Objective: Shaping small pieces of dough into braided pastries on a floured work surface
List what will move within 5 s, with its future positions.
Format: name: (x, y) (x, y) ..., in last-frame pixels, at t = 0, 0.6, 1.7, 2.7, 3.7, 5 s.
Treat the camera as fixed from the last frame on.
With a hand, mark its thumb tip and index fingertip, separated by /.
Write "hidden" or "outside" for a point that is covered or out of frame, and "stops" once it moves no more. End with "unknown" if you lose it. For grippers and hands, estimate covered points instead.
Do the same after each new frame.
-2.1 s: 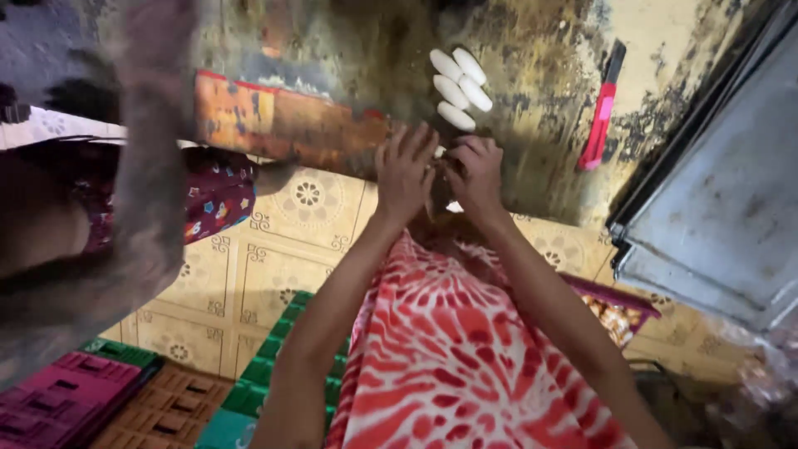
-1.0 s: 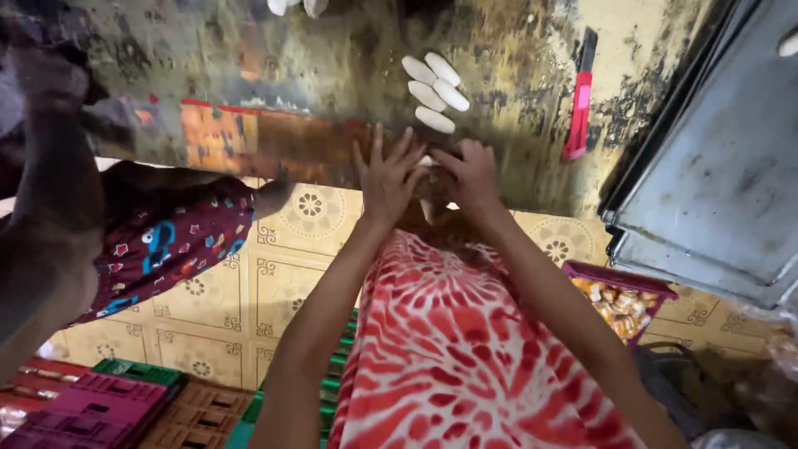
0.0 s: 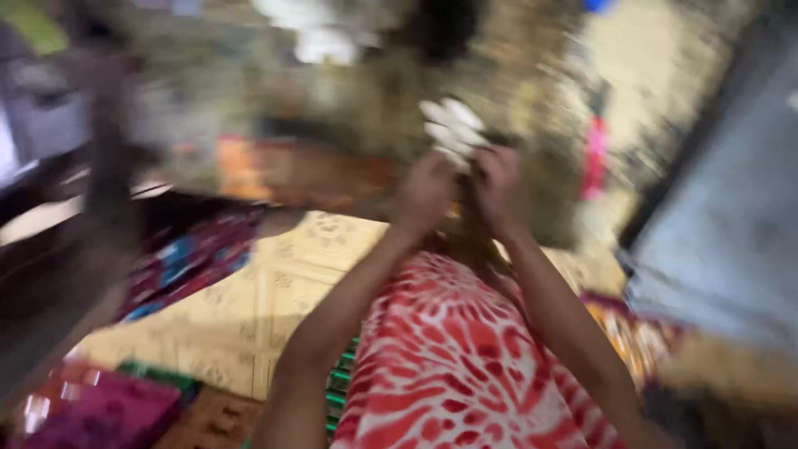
red utility knife: (595, 147) (590, 145) (501, 189) (482, 180) (488, 213) (467, 190)
left hand: (453, 178)/(451, 162) (471, 165)/(462, 124) (469, 161)/(460, 122) (470, 157)/(467, 126) (458, 157)/(457, 126) (444, 158)/(442, 131)
right hand: (468, 172)/(473, 161) (581, 171)/(595, 162) (494, 194)/(503, 187) (475, 192)/(472, 158) (471, 217)/(467, 189) (453, 198)/(453, 166)

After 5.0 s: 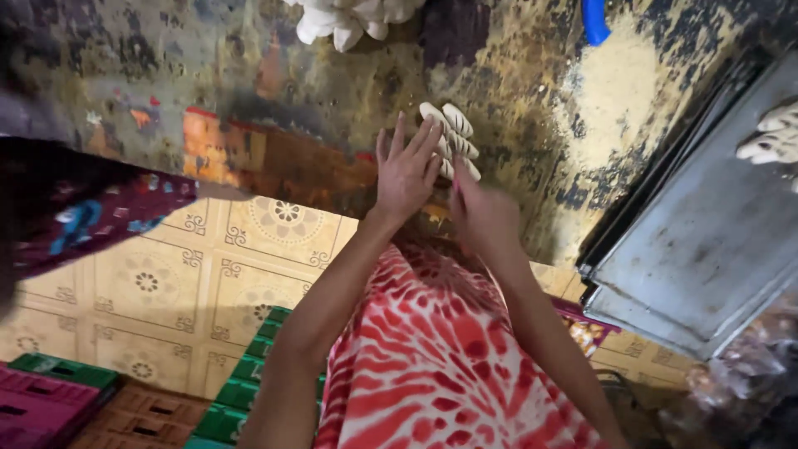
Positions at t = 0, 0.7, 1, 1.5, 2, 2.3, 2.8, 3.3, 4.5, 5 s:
red utility knife: (458, 190) (447, 213) (443, 222) (514, 151) (528, 164) stops
pastry of joined dough rolls: (450, 140) (450, 140) (450, 140) (450, 140) (447, 137) (504, 168) (554, 161) (665, 79) (737, 204) (720, 202)
left hand: (440, 155)/(442, 127) (428, 140)/(430, 112) (427, 153)/(430, 133) (434, 174)/(439, 108) (431, 158)/(455, 107) (490, 192)/(515, 130) (544, 144)/(548, 141) (657, 122)/(703, 91) (761, 195)/(779, 171) (596, 167)/(594, 156)
right hand: (449, 198)/(451, 165) (437, 172)/(439, 133) (430, 189)/(434, 154) (505, 176)/(528, 149) (435, 178)/(465, 131) (479, 204)/(497, 171) (572, 203)/(609, 190) (545, 263)/(564, 256) (701, 231)/(722, 221) (605, 237)/(626, 196)

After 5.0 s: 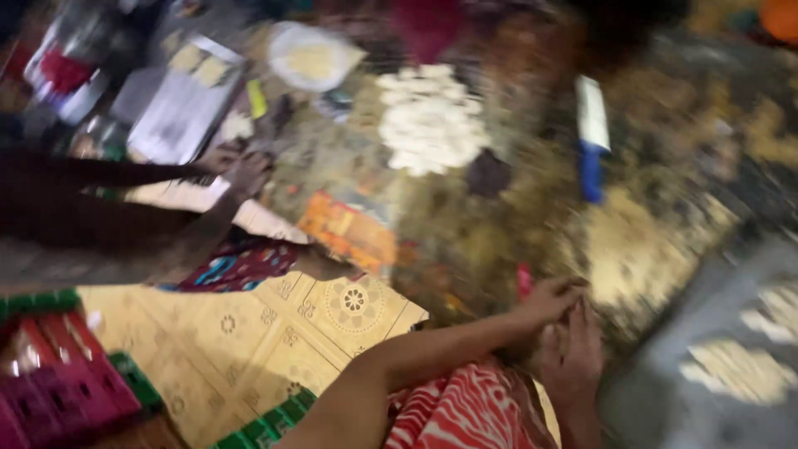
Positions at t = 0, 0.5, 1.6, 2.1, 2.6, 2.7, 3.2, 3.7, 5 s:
small dough piece: hidden hidden hidden hidden hidden hidden (435, 225) (425, 239) (464, 261)
left hand: (582, 292)/(587, 286) (494, 232)/(510, 197) (485, 221)/(488, 211) (478, 173)/(475, 170) (424, 117)/(427, 95) (424, 113)/(428, 99) (428, 221)/(432, 217) (416, 247)/(411, 245) (457, 270)/(460, 263)
right hand: (556, 329)/(580, 302) (485, 216)/(505, 194) (524, 300)/(538, 277) (509, 302)/(526, 284) (523, 270)/(547, 253) (514, 244)/(525, 229) (482, 186)/(486, 177) (451, 188)/(457, 183) (465, 264)/(464, 251)

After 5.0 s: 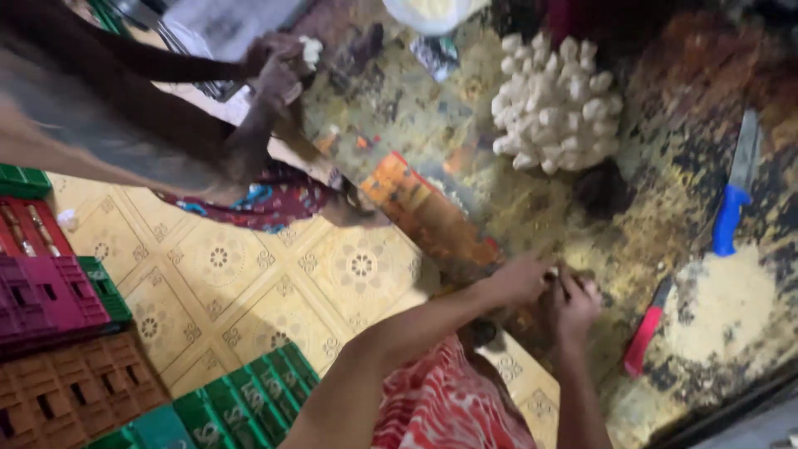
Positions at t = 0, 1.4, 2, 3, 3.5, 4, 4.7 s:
small dough piece: (551, 273) (545, 276) (548, 264) (546, 235) stops
left hand: (548, 284)/(553, 277) (545, 281)/(554, 268) (509, 246)/(518, 236) (533, 264)/(530, 251) (542, 271)/(538, 262) (524, 280)/(537, 264) (524, 278)/(532, 269)
right hand: (558, 279)/(562, 265) (547, 285)/(554, 276) (553, 276)/(558, 264) (573, 243)/(575, 247) (529, 287)/(535, 282) (530, 280)/(541, 277) (527, 286)/(538, 273)

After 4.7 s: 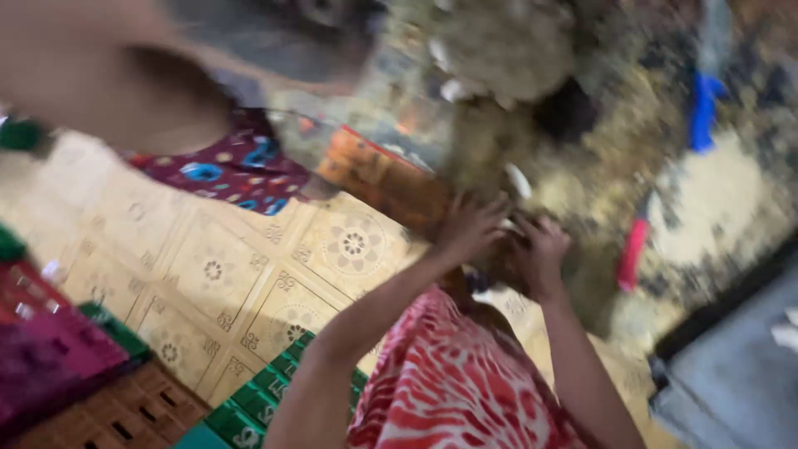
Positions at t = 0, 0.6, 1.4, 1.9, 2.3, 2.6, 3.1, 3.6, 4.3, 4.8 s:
small dough piece: (509, 224) (505, 233) (537, 193) stops
small dough piece: hidden hidden hidden (501, 167) (481, 241) (509, 232) (510, 233) (499, 231) (503, 236) (497, 245)
left hand: (504, 232)/(511, 221) (509, 241)/(511, 223) (508, 112)/(507, 89) (512, 156)/(506, 155) (490, 239)/(483, 224) (509, 234)/(509, 232) (507, 232)/(505, 225) (495, 248)/(498, 221) (500, 239)/(499, 228) (504, 246)/(506, 231)
right hand: (509, 239)/(517, 224) (518, 245)/(519, 228) (559, 202)/(566, 189) (549, 127)/(556, 116) (513, 143)/(521, 151) (533, 242)/(536, 228) (505, 263)/(507, 241) (506, 242)/(509, 234) (505, 244)/(512, 238) (503, 258)/(510, 242)

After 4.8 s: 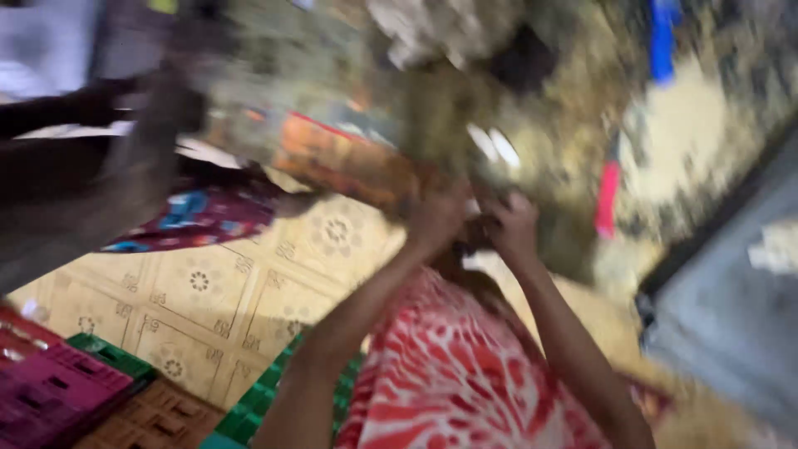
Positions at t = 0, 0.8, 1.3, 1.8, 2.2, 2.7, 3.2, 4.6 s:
small dough piece: (471, 206) (482, 157) (483, 163) stops
small dough piece: hidden hidden hidden hidden (441, 149) (477, 191) (484, 200) hidden
left hand: (477, 206)/(477, 191) (451, 183)/(451, 169) (415, 29)/(418, 17) (415, 51)/(423, 18) (431, 156)/(427, 156) (476, 192)/(477, 193) (478, 198)/(478, 192) (470, 221)/(473, 204)
right hand: (479, 218)/(483, 202) (486, 164)/(495, 154) (520, 116)/(523, 103) (514, 76)/(516, 52) (510, 90)/(520, 88) (492, 215)/(488, 194) (501, 213)/(499, 203) (480, 223)/(481, 207)

